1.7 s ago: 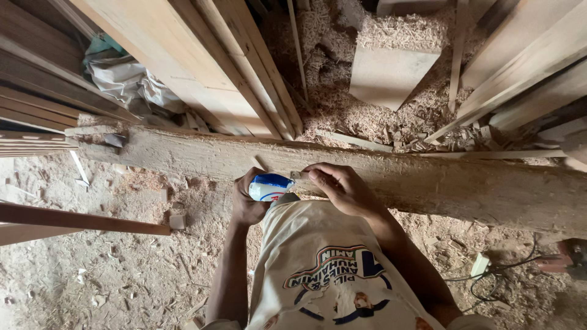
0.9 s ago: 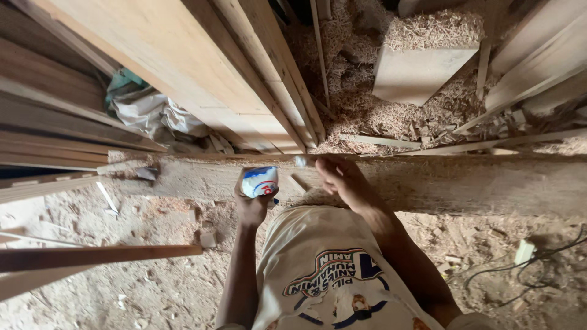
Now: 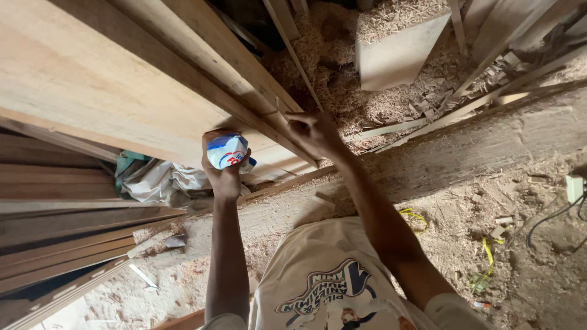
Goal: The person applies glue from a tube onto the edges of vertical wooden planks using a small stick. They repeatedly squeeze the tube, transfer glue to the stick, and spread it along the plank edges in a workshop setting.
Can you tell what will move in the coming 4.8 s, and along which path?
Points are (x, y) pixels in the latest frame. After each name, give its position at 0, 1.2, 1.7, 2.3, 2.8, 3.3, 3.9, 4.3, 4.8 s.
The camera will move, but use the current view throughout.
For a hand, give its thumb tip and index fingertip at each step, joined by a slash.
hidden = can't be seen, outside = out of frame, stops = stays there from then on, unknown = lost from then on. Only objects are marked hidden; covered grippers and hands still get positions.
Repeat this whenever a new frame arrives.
blue and white glue pouch: (227, 152) (231, 160) (259, 167) (287, 187) (291, 187) (292, 185) (294, 184) (286, 178) (271, 172)
small wooden glue stick: (281, 110) (268, 110) (280, 108) (309, 161) (318, 159) (322, 160) (324, 160) (319, 159) (299, 152)
left hand: (237, 152)/(227, 139) (253, 162)/(239, 148) (279, 172)/(270, 162) (307, 191)/(292, 177) (308, 194)/(296, 179) (305, 195)/(297, 181) (305, 192)/(296, 180) (296, 184)/(289, 172) (278, 177)/(266, 163)
right hand: (290, 125)/(287, 115) (274, 120)/(271, 101) (290, 117)/(278, 102) (322, 153)/(319, 162) (331, 150)/(321, 157) (335, 151)/(326, 158) (337, 152)/(328, 158) (333, 152)/(326, 159) (313, 146)/(302, 149)

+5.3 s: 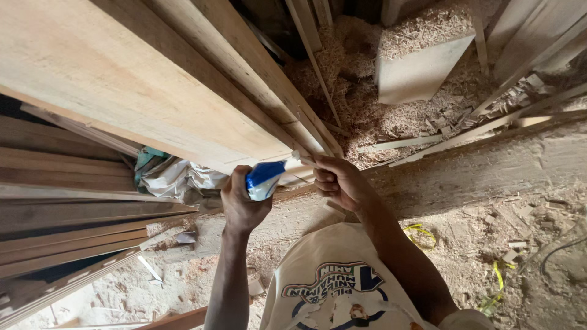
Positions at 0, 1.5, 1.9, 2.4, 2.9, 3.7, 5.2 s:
blue and white glue pouch: (264, 179) (266, 159) (266, 160) (253, 164) (269, 232) outside (179, 278)
small wooden glue stick: (305, 159) (298, 145) (303, 150) (305, 152) (306, 176) (264, 220) (176, 267)
left hand: (270, 176)/(256, 171) (280, 166)/(266, 148) (281, 166)/(265, 148) (270, 170)/(255, 150) (281, 228)/(279, 213) (236, 312)/(235, 305) (200, 284)/(189, 270)
right hand: (319, 161)/(303, 160) (309, 154)/(302, 147) (314, 151)/(303, 148) (316, 152)/(308, 150) (317, 176)/(308, 175) (270, 214)/(265, 215) (182, 260)/(182, 257)

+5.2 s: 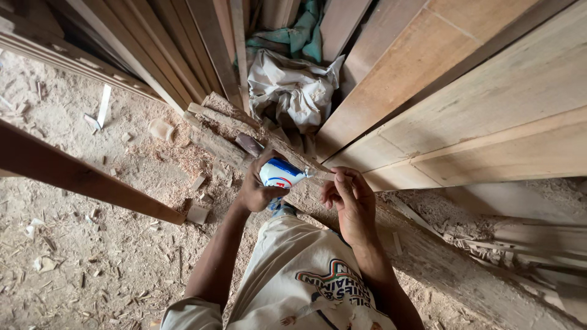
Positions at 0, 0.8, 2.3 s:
blue and white glue pouch: (280, 173) (305, 164) (499, 273)
small wooden glue stick: (320, 174) (353, 180) (488, 301)
left hand: (284, 194)/(284, 172) (308, 180)/(310, 158) outside
right hand: (341, 178)/(333, 172) (371, 188)/(361, 180) (499, 319)/(492, 311)

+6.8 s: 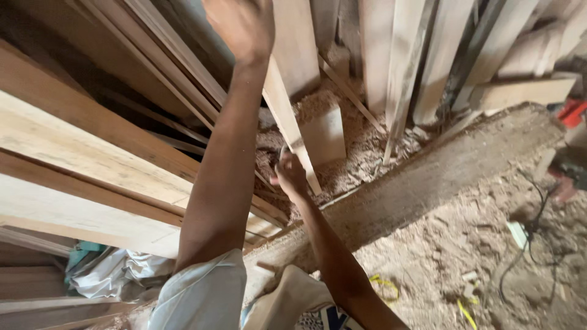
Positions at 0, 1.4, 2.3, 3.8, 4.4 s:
blue and white glue pouch: hidden outside (168, 324) (170, 319) (204, 309)
small wooden glue stick: (283, 151) (280, 242) (170, 314) (178, 306) (211, 286)
right hand: (280, 163)/(284, 156) (286, 253)/(286, 246) (174, 314)/(177, 312) (182, 308)/(185, 307) (220, 281)/(221, 286)

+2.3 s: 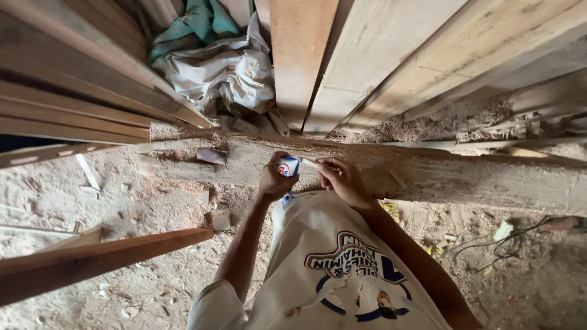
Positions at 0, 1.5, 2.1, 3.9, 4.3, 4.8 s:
blue and white glue pouch: (288, 167) (294, 164) (315, 169) (493, 203) stops
small wooden glue stick: (311, 163) (320, 160) (356, 159) (550, 166) outside outside
long yellowish wooden plank: (449, 55) (449, 55) (449, 55) outside outside outside
left hand: (296, 175)/(289, 158) (296, 165)/(294, 153) (306, 171)/(305, 153) outside outside outside
right hand: (322, 168)/(316, 165) (329, 165)/(322, 164) (372, 161)/(365, 165) (559, 181)/(551, 171) outside outside

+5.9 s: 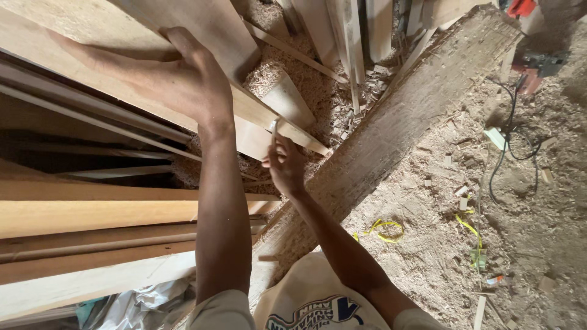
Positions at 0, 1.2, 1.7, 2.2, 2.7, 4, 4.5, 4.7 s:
small wooden glue stick: (274, 131) (267, 134) (281, 147) (287, 173) (294, 199) outside stops
long yellowish wooden plank: (138, 32) (164, 34) (139, 33) (163, 40) (247, 156) stops
left hand: (155, 30)/(83, 61) (162, 24)/(59, 28) (109, 9)/outside (155, 52)/(127, 51) outside outside outside outside
right hand: (271, 148)/(272, 138) (263, 148)/(265, 140) (281, 157)/(282, 150) (307, 165)/(307, 154) (301, 207)/(300, 200) outside stops

